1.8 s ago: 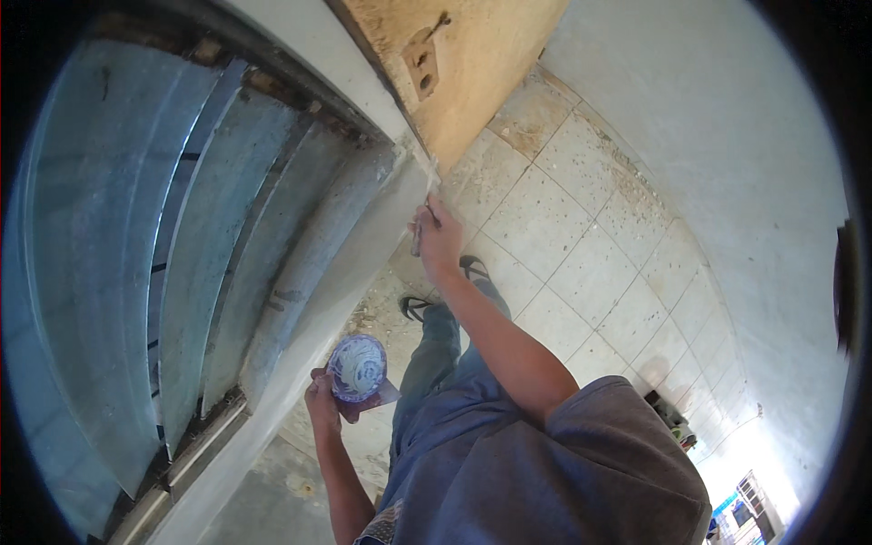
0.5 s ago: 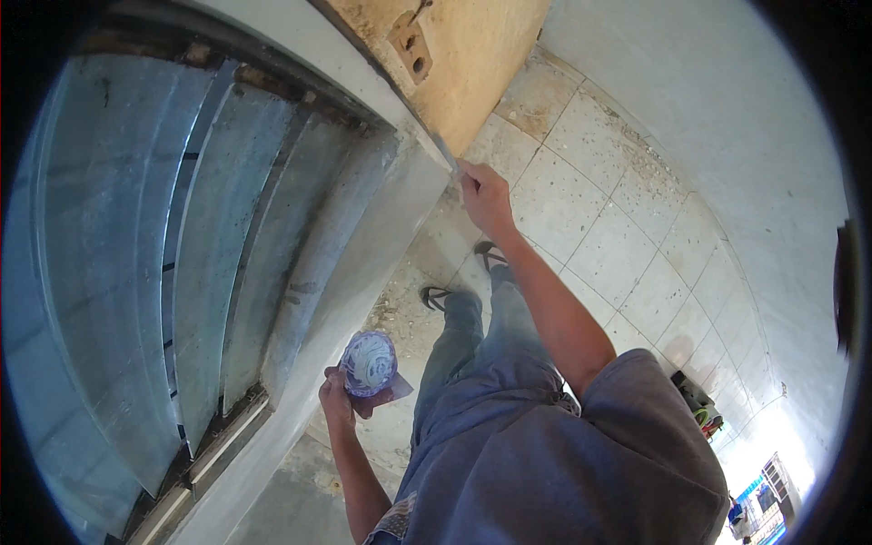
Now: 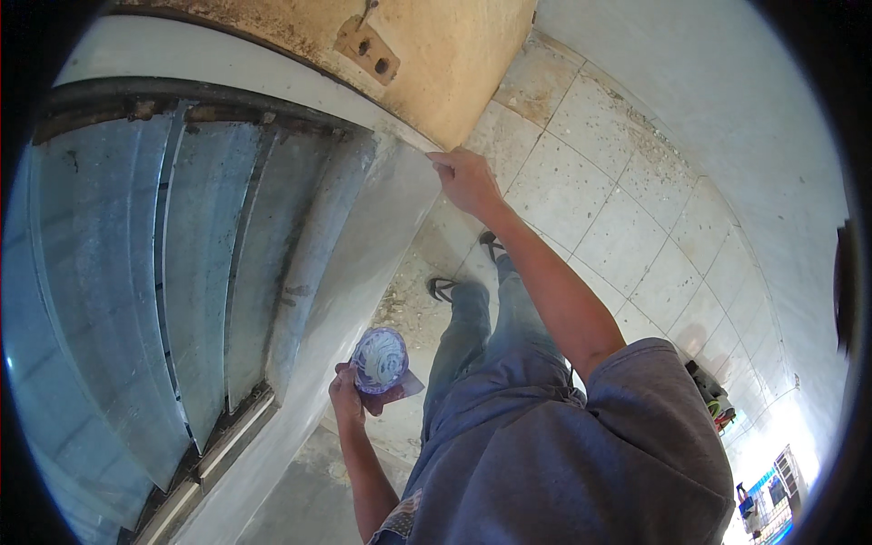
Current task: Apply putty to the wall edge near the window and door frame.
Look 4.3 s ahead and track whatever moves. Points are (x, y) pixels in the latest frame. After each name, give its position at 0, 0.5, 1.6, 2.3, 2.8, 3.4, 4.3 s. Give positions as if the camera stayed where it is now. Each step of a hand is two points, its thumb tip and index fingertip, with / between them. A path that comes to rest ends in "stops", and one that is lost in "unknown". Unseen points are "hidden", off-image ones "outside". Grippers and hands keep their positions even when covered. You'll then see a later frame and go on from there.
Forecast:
purple putty bowl with red scraper: (379, 361) (387, 364) (390, 364) (389, 364) (392, 360) (395, 348) (397, 346)
wooden-handled putty knife: (429, 155) (425, 151) (428, 150) (435, 153) (419, 152) (411, 152) (412, 156)
left hand: (352, 368)/(357, 372) (360, 372)/(365, 374) (362, 371)/(367, 373) (359, 369)/(366, 373) (358, 361)/(367, 365) (363, 348)/(370, 353) (364, 347)/(372, 350)

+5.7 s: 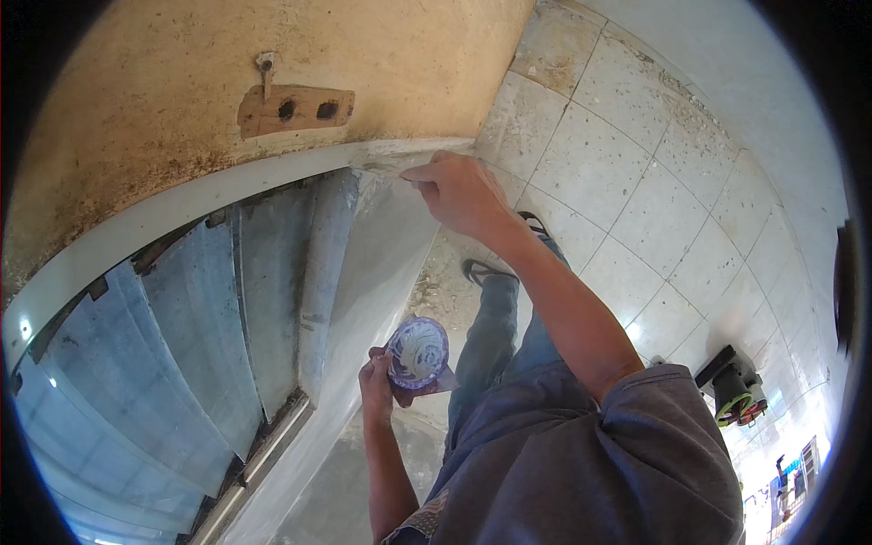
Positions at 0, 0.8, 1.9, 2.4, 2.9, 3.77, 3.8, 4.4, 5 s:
purple putty bowl with red scraper: (417, 353) (417, 356) (416, 353) (414, 354) (415, 352) (417, 351) (417, 351) (379, 373) (352, 378)
wooden-handled putty knife: (403, 174) (408, 170) (424, 170) (413, 175) (410, 175) (420, 172) (417, 173) (415, 188) (392, 182)
left hand: (386, 357)/(395, 358) (387, 359)/(394, 361) (387, 355)/(396, 358) (383, 356)/(392, 358) (384, 354)/(391, 357) (385, 352)/(394, 355) (386, 352)/(395, 354) (344, 367)/(350, 373) (317, 369)/(317, 376)
right hand: (429, 181)/(408, 178) (430, 178)/(414, 171) (442, 182)/(426, 173) (434, 188)/(418, 179) (433, 188)/(417, 180) (443, 183)/(428, 175) (439, 184)/(425, 176) (410, 211)/(415, 186) (387, 204)/(391, 181)

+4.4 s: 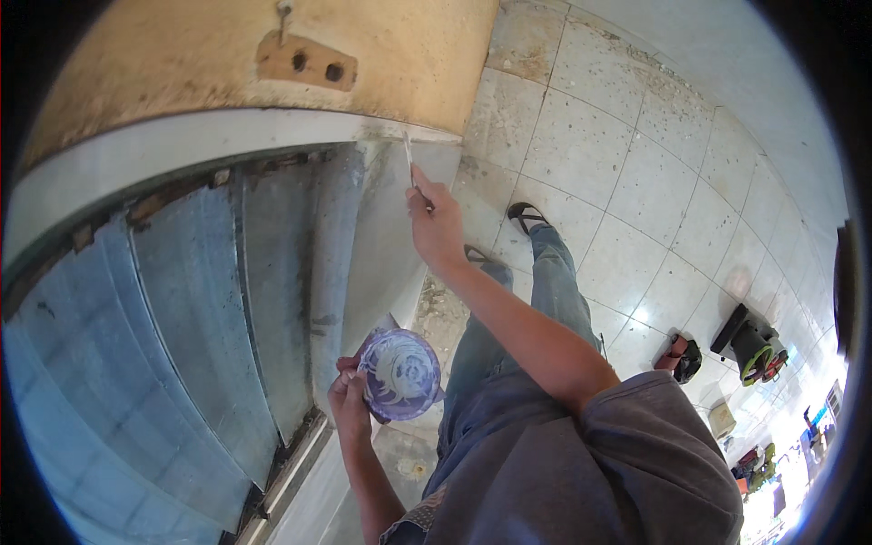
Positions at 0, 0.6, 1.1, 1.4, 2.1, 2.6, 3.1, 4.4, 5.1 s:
purple putty bowl with red scraper: (399, 373) (369, 384) (367, 384) (373, 383) (367, 355) (373, 312) (417, 311) (371, 349) (368, 334)
wooden-handled putty knife: (413, 170) (390, 167) (391, 193) (384, 182) (414, 263) (433, 295) (423, 225) (327, 355) (352, 336)
left hand: (361, 372)/(367, 378) (331, 380)/(331, 388) (332, 380)/(331, 387) (332, 377)/(338, 385) (329, 362)/(334, 374) (335, 333)/(347, 340) (375, 338)/(387, 340) (361, 375)/(377, 373) (377, 360)/(378, 357)
right hand: (411, 194)/(412, 170) (387, 190)/(388, 166) (393, 219)/(391, 197) (385, 212)/(379, 187) (427, 283)/(419, 259) (472, 308)/(455, 294) (456, 226)/(449, 219) (354, 358)/(322, 349) (376, 337)/(349, 325)

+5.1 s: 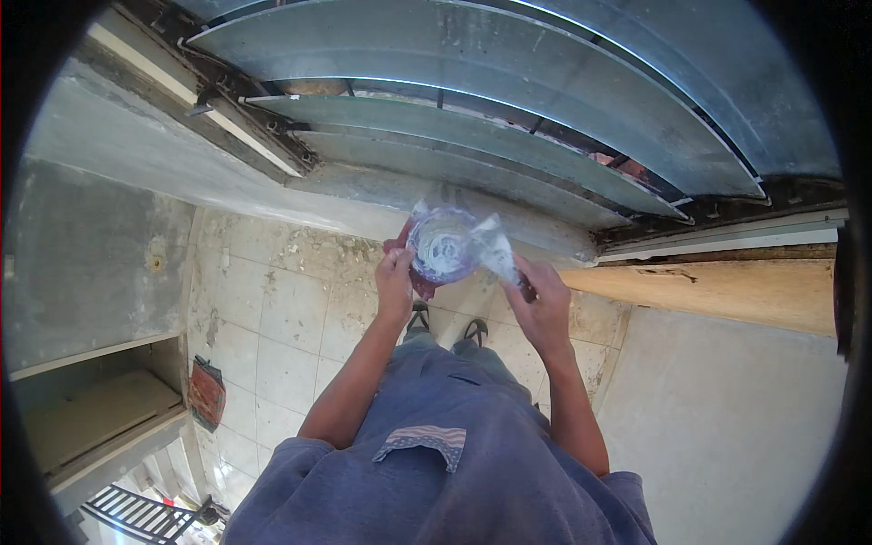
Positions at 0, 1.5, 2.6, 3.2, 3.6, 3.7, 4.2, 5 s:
purple putty bowl with red scraper: (443, 245) (457, 289) (457, 304) (464, 318) (472, 345) (472, 339) (469, 300) (476, 297)
wooden-handled putty knife: (503, 262) (410, 279) (431, 278) (432, 303) (449, 331) (450, 324) (453, 286) (460, 283)
left hand: (411, 251)/(414, 252) (414, 267)/(421, 261) (443, 263)/(440, 257) (440, 289)/(444, 287) (455, 317)/(455, 315) (457, 314)/(457, 312) (458, 283)/(459, 280) (463, 281)/(466, 277)
right hand: (509, 286)/(516, 263) (513, 305)/(488, 278) (495, 338)/(471, 320) (595, 319)/(591, 295) (584, 298)/(594, 271) (583, 295)/(594, 264) (575, 279)/(596, 250) (565, 253)/(598, 249)

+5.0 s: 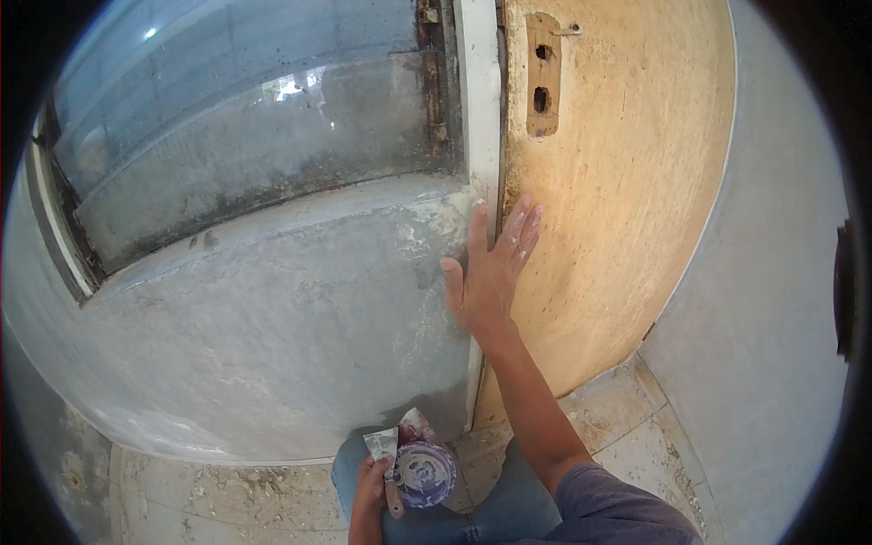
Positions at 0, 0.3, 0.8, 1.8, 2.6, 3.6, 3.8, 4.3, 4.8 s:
left hand: (389, 460)/(392, 454) (393, 453)/(396, 449) (393, 453)/(395, 448) (396, 453)/(399, 447) (375, 455)/(377, 447) (377, 452)/(380, 443) (387, 448)/(389, 438) (400, 449)/(400, 439) (377, 450)/(376, 438)
right hand: (448, 255)/(485, 201) (438, 254)/(480, 200) (441, 274)/(465, 229) (450, 281)/(471, 236) (442, 280)/(455, 237) (479, 429)/(448, 411) (475, 461)/(432, 449) (472, 481)/(435, 466) (469, 447)/(438, 444)

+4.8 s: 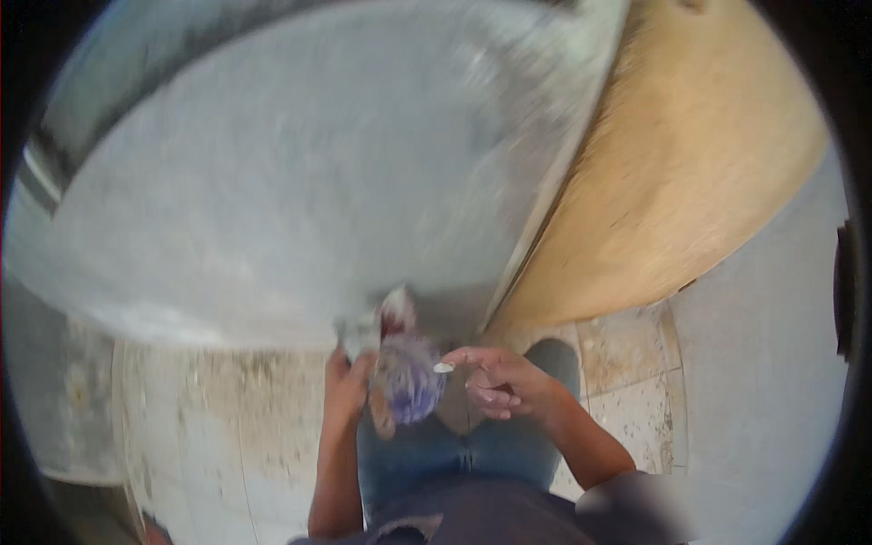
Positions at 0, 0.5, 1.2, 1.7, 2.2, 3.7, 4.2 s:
wooden-handled putty knife: (369, 371) (372, 359) (370, 357) (367, 360) (361, 362) (352, 355) (353, 359)
left hand: (373, 353)/(374, 335) (375, 347)/(379, 336) (372, 347)/(376, 339) (368, 351)/(373, 340) (364, 350)/(370, 337) (356, 345)/(363, 336) (356, 349)/(363, 338)
right hand: (485, 376)/(447, 362) (561, 134)/(602, 51) (479, 133)/(555, 65) (492, 133)/(535, 67) (515, 146)/(548, 80) (666, 268)/(587, 166) (502, 140)/(538, 57)

